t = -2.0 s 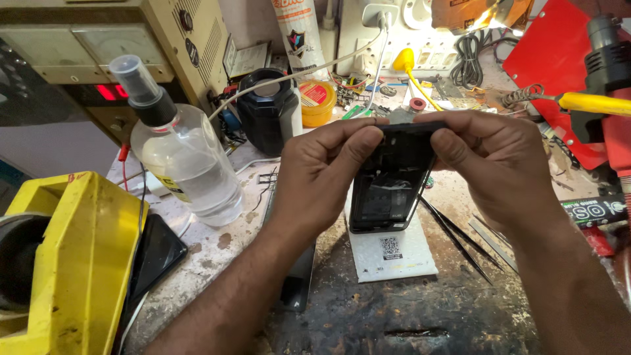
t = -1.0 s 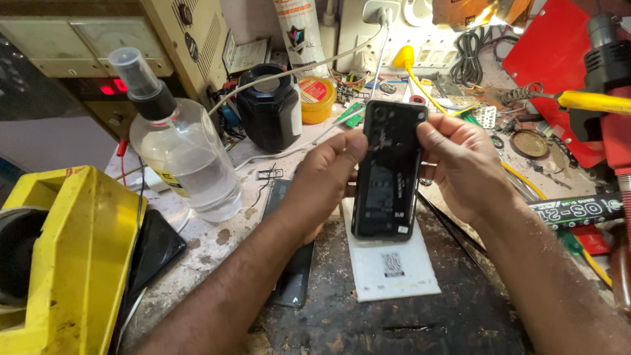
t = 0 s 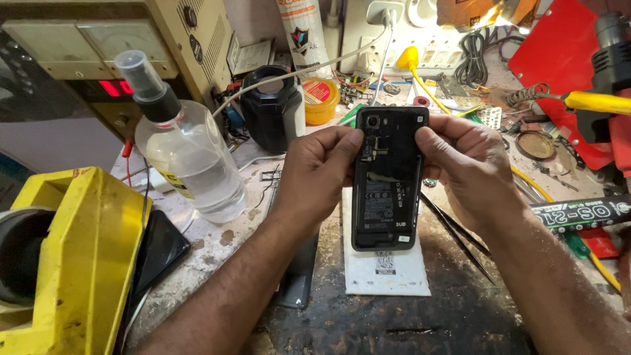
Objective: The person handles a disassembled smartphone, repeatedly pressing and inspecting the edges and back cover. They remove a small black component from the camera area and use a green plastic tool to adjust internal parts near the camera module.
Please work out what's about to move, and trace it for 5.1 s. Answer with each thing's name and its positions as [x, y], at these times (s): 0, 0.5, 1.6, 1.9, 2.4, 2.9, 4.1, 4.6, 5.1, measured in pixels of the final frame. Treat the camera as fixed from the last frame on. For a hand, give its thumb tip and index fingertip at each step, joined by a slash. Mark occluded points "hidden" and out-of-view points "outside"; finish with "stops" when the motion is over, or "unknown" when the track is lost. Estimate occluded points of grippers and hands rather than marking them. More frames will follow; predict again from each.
black smartphone without back cover: [387, 178] [384, 188] [405, 148] [410, 159] [407, 145] [406, 139] [378, 156] [373, 171] [360, 189]
white padded envelope with QR code: [384, 237] [387, 248] [363, 237] stops
left hand: [359, 136]/[372, 142] [344, 124]/[367, 141] [375, 149]/[392, 162] [376, 172]/[382, 159] [391, 165]/[388, 141] [384, 158]/[384, 133] [329, 127]/[331, 121] [318, 113]/[324, 125] [330, 123]/[343, 125]
right hand: [423, 133]/[409, 126] [410, 143]/[397, 137] [461, 118]/[445, 113] [460, 127]/[442, 123] [490, 111]/[465, 109] [472, 116]/[459, 110] [433, 135]/[420, 146] [425, 162]/[399, 167] [392, 205]/[376, 215]

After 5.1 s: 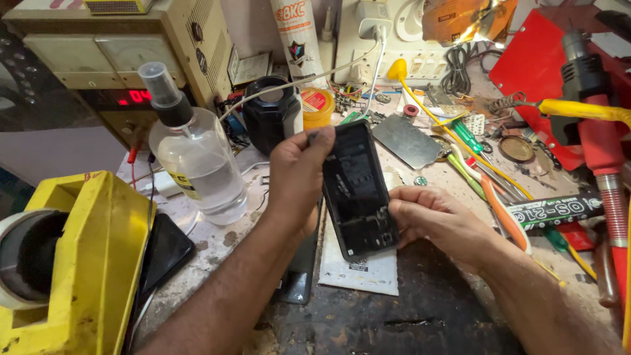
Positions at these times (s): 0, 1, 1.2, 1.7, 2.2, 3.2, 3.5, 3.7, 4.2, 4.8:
black smartphone without back cover: [357, 189] [378, 214] [386, 169] [388, 167] [385, 168] [378, 168] [375, 168] [374, 168] [373, 166] [369, 160]
white padded envelope with QR code: [360, 234] [370, 236] [365, 220] stops
left hand: [328, 129]/[340, 131] [356, 140]/[360, 153] [371, 141]/[376, 130] [377, 159]/[368, 137] [367, 152]/[360, 144] [362, 146]/[367, 134] [358, 142]/[363, 135] [354, 141]/[362, 131] [354, 136]/[360, 119] [353, 133]/[356, 110]
right hand: [387, 203]/[372, 213] [403, 144]/[393, 157] [439, 130]/[423, 125] [427, 155]/[433, 137] [416, 157]/[423, 140] [424, 149]/[424, 137] [422, 145]/[420, 130] [426, 143]/[413, 131] [421, 149]/[408, 133] [404, 153]/[386, 140]

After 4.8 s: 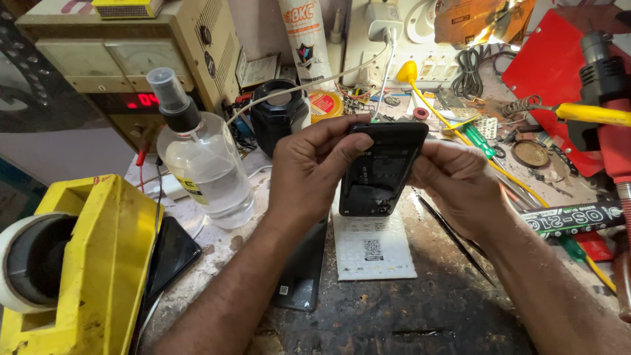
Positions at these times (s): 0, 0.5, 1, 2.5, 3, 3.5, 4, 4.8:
black smartphone without back cover: [381, 168] [379, 165] [388, 155] [353, 121] [353, 123] [376, 148] [406, 169] [390, 173]
left hand: [366, 141]/[368, 117] [359, 141]/[362, 118] [388, 178]/[371, 138] [368, 149]/[335, 112] [368, 148]/[335, 114] [377, 147]/[363, 114] [358, 126]/[355, 138] [413, 183]/[406, 162]
right hand: [416, 161]/[398, 147] [402, 173]/[386, 163] [436, 150]/[405, 136] [415, 179]/[393, 165] [403, 186]/[390, 164] [407, 187]/[407, 160] [435, 172]/[437, 147] [427, 183]/[424, 162]

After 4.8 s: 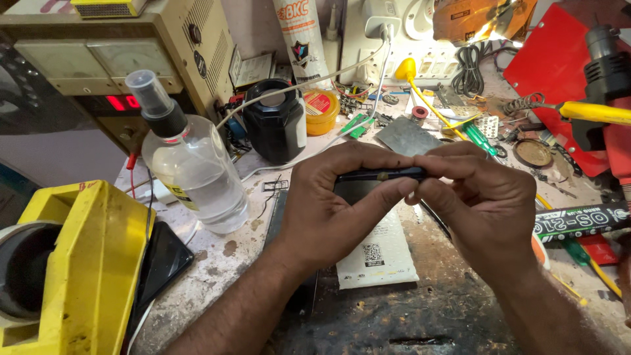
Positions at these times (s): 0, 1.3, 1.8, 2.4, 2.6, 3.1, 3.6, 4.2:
black smartphone without back cover: [385, 177] [395, 180] [395, 183] [389, 175] [389, 179] [389, 182] [390, 183] [392, 167]
left hand: [408, 189]/[402, 166] [404, 199]/[407, 167] [401, 199]/[407, 164] [388, 189]/[385, 170] [387, 191]/[385, 173] [378, 182]/[375, 163] [384, 187]/[380, 167] [370, 163]/[381, 146]
right hand: [424, 188]/[421, 166] [425, 200]/[432, 156] [414, 192]/[418, 165] [406, 174]/[404, 155] [403, 180]/[401, 161] [406, 184]/[407, 160] [396, 179]/[397, 163] [416, 172]/[418, 151]

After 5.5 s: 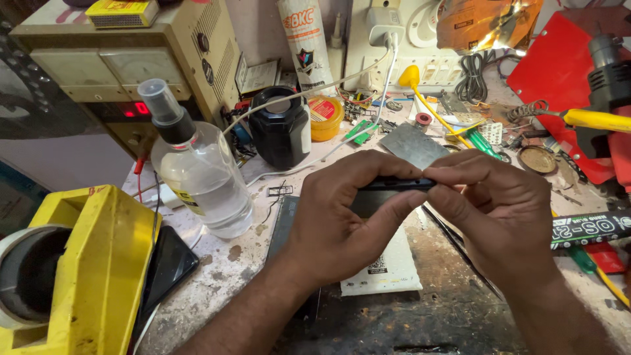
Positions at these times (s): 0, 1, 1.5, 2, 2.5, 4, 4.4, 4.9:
black smartphone without back cover: [391, 192] [389, 188] [391, 191] [390, 186] [399, 187] [402, 186] [402, 186] [406, 181]
left hand: [423, 199]/[410, 174] [413, 193]/[403, 171] [417, 194]/[409, 176] [414, 193]/[405, 173] [402, 189]/[402, 165] [392, 187]/[401, 166] [392, 186]/[401, 165] [396, 174]/[401, 152]
right hand: [433, 194]/[431, 174] [436, 196]/[436, 170] [433, 197]/[439, 178] [434, 194]/[437, 168] [427, 195]/[435, 162] [422, 188]/[427, 163] [421, 187]/[427, 162] [435, 178]/[442, 151]

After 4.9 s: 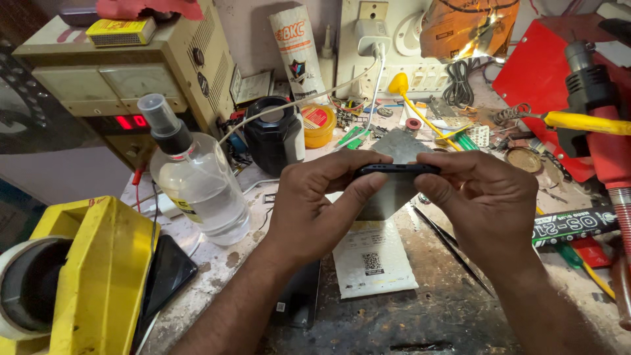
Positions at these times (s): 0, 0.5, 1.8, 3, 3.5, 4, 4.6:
black smartphone without back cover: [392, 185] [376, 179] [382, 184] [388, 178] [387, 181] [393, 188] [382, 208]
left hand: [381, 179]/[385, 158] [369, 174]/[368, 146] [386, 195]/[384, 177] [379, 190]/[382, 172] [386, 193]/[388, 176] [375, 195]/[371, 158] [368, 206]/[365, 194]
right hand: [420, 182]/[426, 156] [406, 187]/[406, 162] [400, 194]/[407, 174] [416, 186]/[426, 169] [406, 185]/[413, 168] [410, 189]/[417, 170] [388, 205]/[389, 190]

